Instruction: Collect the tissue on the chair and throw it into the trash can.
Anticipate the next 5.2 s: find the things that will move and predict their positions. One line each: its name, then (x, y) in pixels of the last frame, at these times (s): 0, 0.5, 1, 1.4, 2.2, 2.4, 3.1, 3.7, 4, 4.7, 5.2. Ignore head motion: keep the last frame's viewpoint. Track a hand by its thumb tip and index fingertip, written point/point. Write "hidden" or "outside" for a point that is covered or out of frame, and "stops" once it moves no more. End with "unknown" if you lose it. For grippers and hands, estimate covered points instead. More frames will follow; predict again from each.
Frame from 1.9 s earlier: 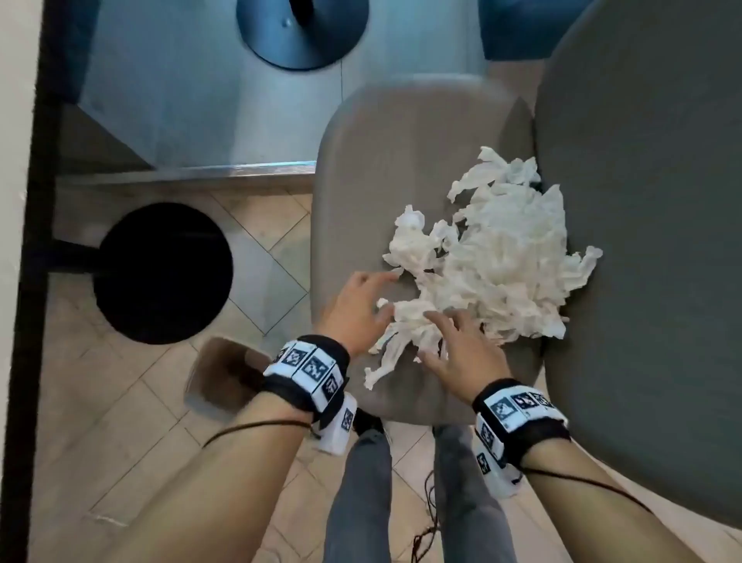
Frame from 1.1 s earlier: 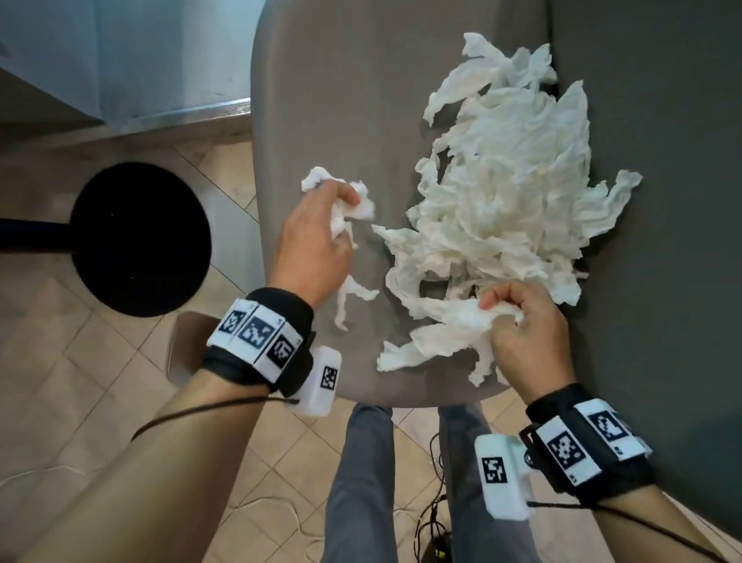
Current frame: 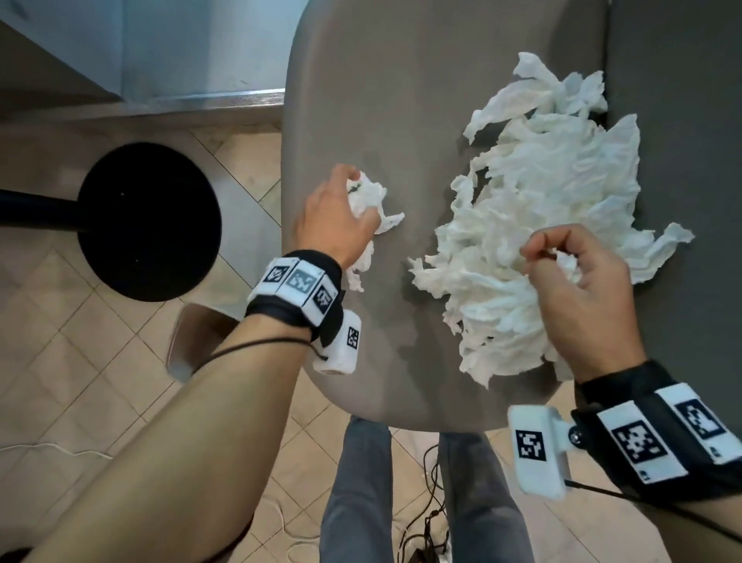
crumpled white tissue: (365, 215) (362, 250) (281, 352) (190, 425) (196, 369) hidden hidden hidden hidden hidden hidden
crumpled white tissue: (565, 269) (542, 236) (424, 230) (207, 387) (217, 365) hidden hidden hidden hidden hidden hidden
twisted white tissue strip: (377, 207) (377, 207) (377, 207) (377, 207) (377, 207) (377, 207) (377, 207) (379, 211) (444, 296) hidden hidden
handful of white tissue: hidden hidden hidden hidden hidden hidden hidden hidden hidden (465, 310) (435, 334)
handful of white tissue: hidden hidden hidden hidden hidden hidden hidden (525, 316) (558, 342) (565, 317) (534, 322)
left hand: (371, 209)/(360, 180) (368, 236)/(351, 245) (284, 316)/(297, 322) (218, 418)/(213, 399) (219, 365)/(194, 348) (221, 380)/(202, 359) (320, 329)/(315, 290) (385, 241)/(391, 237) (473, 295)/(461, 285) (449, 299)/(455, 286) (436, 323)/(421, 315)
right hand: (530, 263)/(525, 252) (512, 248)/(503, 234) (374, 231)/(385, 203) (215, 365)/(164, 372) (202, 363)/(188, 343) (217, 360)/(208, 338) (406, 354)/(392, 331) (518, 313)/(507, 292) (593, 342)/(573, 348) (574, 313)/(588, 299) (519, 321)/(535, 314)

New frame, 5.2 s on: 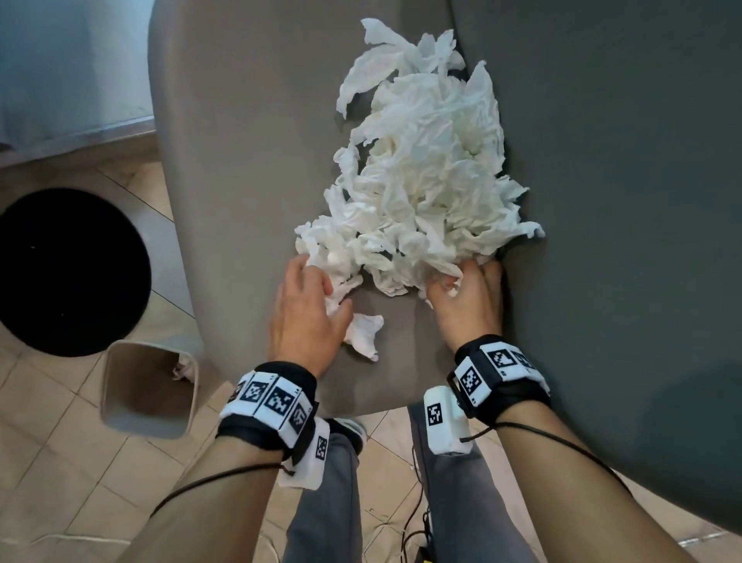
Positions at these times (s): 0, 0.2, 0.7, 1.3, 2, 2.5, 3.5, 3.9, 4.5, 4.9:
handful of white tissue: (348, 311) (344, 324) (288, 315) (196, 368) (99, 474) (87, 426) hidden hidden hidden hidden
handful of white tissue: (446, 279) (446, 287) (426, 290) (347, 253) (68, 398) (99, 405) hidden hidden hidden hidden
wad of white tissue: hidden hidden hidden hidden hidden hidden (340, 294) (340, 294) (322, 236) (345, 292)
left hand: (347, 299)/(329, 294) (326, 311)/(329, 298) (259, 293)/(252, 300) (170, 289)/(194, 325) (69, 447)/(66, 439) (97, 420)/(87, 407) (137, 390)/(139, 371) (325, 305)/(317, 232) (325, 252)/(322, 249) (364, 321)/(346, 292)
right hand: (430, 280)/(447, 272) (449, 294)/(460, 257) (424, 266)/(429, 283) (339, 223)/(351, 212) (45, 375)/(30, 380) (67, 391)/(71, 381) (198, 375)/(175, 362) (367, 303)/(378, 231) (395, 265)/(395, 264) (383, 274)/(386, 260)

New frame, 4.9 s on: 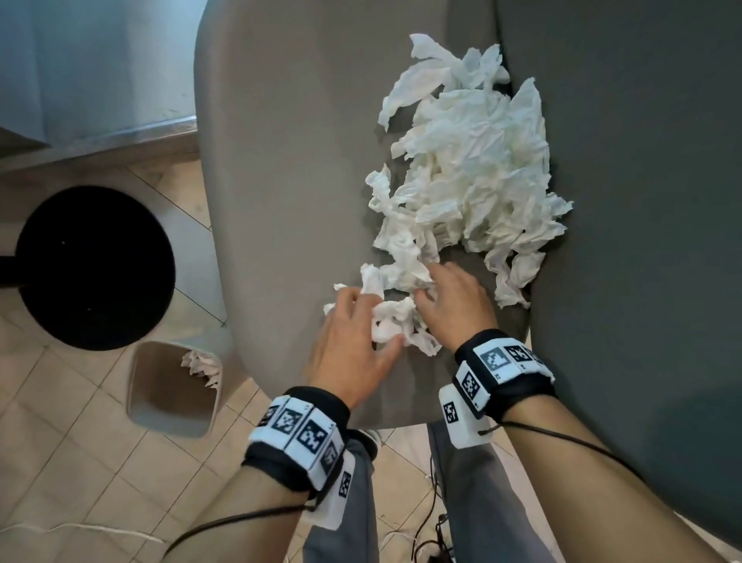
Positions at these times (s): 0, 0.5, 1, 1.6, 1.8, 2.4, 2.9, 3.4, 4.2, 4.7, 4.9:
wad of white tissue: (377, 304) (356, 275) (366, 215) (345, 253) (312, 269) (184, 397) (137, 407) (167, 404) hidden hidden hidden
wad of white tissue: (415, 276) (454, 265) (437, 277) (472, 270) (461, 255) (284, 327) (144, 402) (161, 397) hidden hidden hidden
bunch of white tissue: hidden hidden hidden hidden hidden hidden hidden hidden hidden (507, 186) (511, 231)
left hand: (399, 336)/(380, 305) (348, 284)/(342, 282) (391, 236)/(380, 222) (327, 258)/(332, 255) (311, 276)/(306, 283) (157, 417)/(159, 408) (131, 413)/(126, 414) (165, 413)/(143, 393) (279, 308)/(284, 285) (447, 219)/(436, 192) (429, 217)/(414, 232)
right hand: (419, 288)/(420, 273) (487, 269)/(466, 257) (426, 253)/(439, 227) (465, 247)/(474, 260) (464, 233)/(467, 230) (288, 295)/(281, 296) (111, 398)/(134, 390) (146, 409)/(149, 381) (391, 284)/(387, 253) (494, 182)/(518, 146) (538, 169)/(518, 183)

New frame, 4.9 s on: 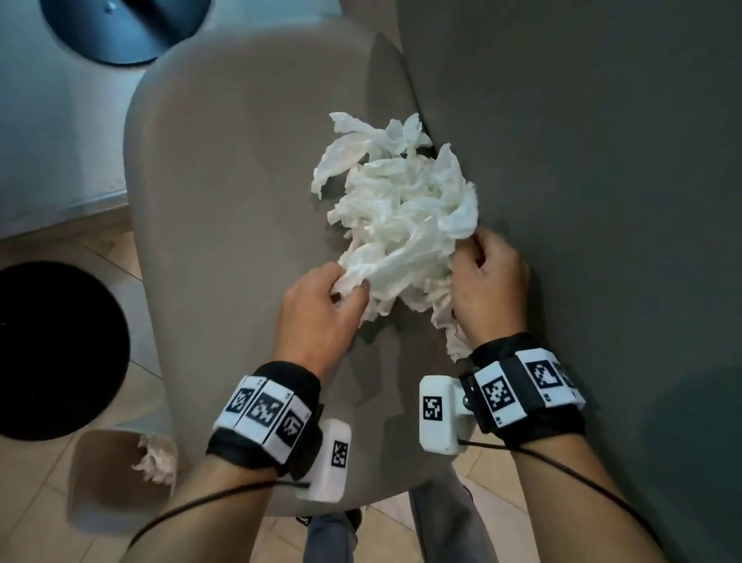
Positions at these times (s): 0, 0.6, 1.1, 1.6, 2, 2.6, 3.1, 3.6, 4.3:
bunch of white tissue: (357, 276) (316, 259) (332, 225) (282, 275) (357, 293) (337, 299) (338, 315) (274, 367) outside
bunch of white tissue: (446, 290) (427, 262) (418, 284) (392, 290) (402, 295) (425, 314) (447, 324) (397, 347) (130, 523)
left hand: (364, 283)/(352, 299) (317, 262)/(323, 258) (335, 215)/(329, 235) (286, 294)/(289, 262) (367, 290)/(360, 300) (351, 326)/(342, 273) (356, 324)/(346, 336) (270, 356)/(270, 379) (86, 530)/(94, 520)
right hand: (461, 230)/(446, 243) (448, 245)/(433, 225) (418, 284)/(429, 291) (386, 277)/(390, 250) (400, 266)/(401, 272) (458, 304)/(443, 290) (456, 316)/(460, 309) (381, 322)/(385, 314) (115, 494)/(85, 514)

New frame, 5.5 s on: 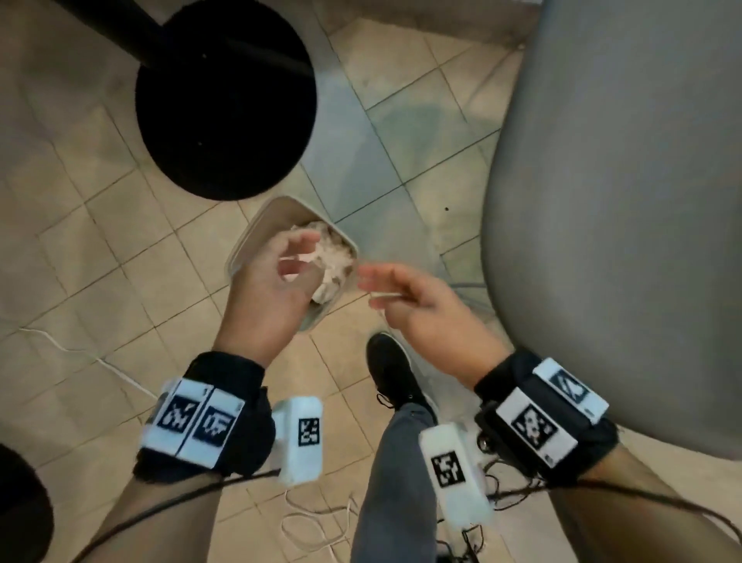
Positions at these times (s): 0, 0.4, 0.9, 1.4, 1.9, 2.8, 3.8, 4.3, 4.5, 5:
white tissue scraps: hidden outside outside outside outside outside (542, 279) (270, 300) (263, 283) (277, 271)
white tissue scraps: hidden outside outside outside outside outside outside (311, 235) (274, 238) (281, 243)
left hand: (320, 261)/(323, 234) outside outside outside outside outside (605, 247)/(505, 319) (283, 287)/(291, 286) (278, 273)/(280, 265) (293, 277)/(285, 257)
right hand: (390, 312)/(357, 275) outside outside outside outside outside outside (327, 203)/(305, 179) (297, 236)/(272, 225) (303, 247)/(301, 232)

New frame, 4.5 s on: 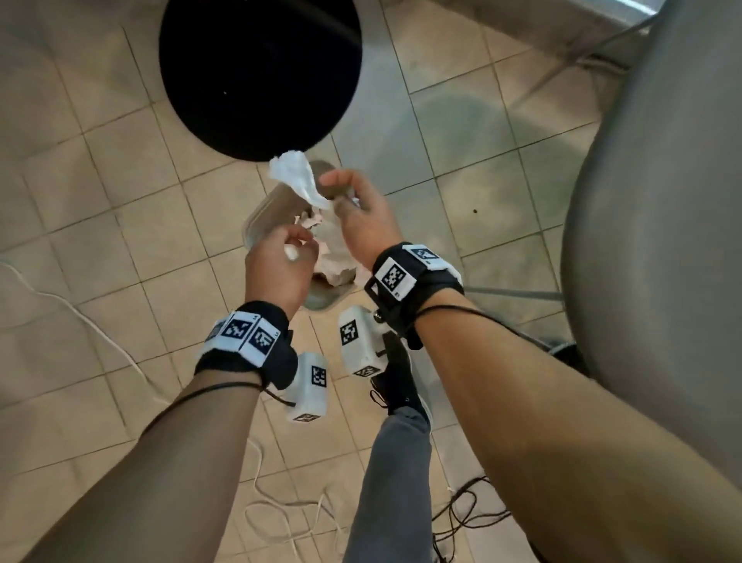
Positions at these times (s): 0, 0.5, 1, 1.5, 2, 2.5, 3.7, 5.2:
white tissue scraps: (315, 203) (311, 212) (328, 216) stops
left hand: (309, 242)/(312, 235) (317, 251)/(311, 229) (619, 300)/(651, 275) outside outside outside outside outside
right hand: (341, 205)/(318, 187) (338, 221)/(335, 205) (688, 286)/(659, 265) outside outside outside outside outside

